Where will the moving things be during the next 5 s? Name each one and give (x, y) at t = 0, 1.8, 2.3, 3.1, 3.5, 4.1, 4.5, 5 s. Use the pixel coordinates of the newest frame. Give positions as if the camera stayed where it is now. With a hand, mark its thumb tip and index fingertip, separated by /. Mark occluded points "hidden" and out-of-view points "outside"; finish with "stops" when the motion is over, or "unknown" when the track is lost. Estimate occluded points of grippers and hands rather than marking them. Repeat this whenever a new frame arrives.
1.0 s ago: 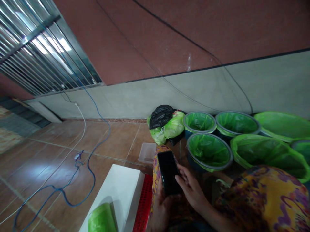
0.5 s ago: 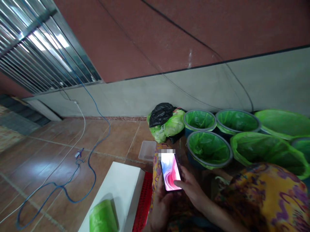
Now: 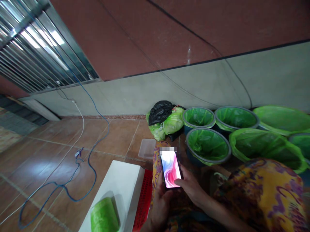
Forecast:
left hand: (177, 192)/(170, 164) (176, 194)/(169, 168) (176, 193)/(169, 167) (180, 192)/(171, 168) (175, 193)/(168, 169) (176, 192)/(169, 169) (176, 194)/(169, 170) (177, 193)/(172, 171)

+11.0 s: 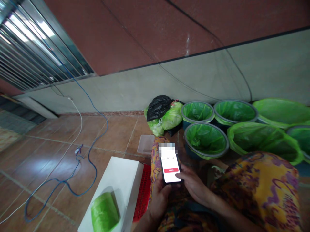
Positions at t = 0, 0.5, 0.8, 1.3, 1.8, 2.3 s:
right hand: (174, 174)/(169, 166) (175, 166)/(170, 163) (178, 161)/(171, 165) stops

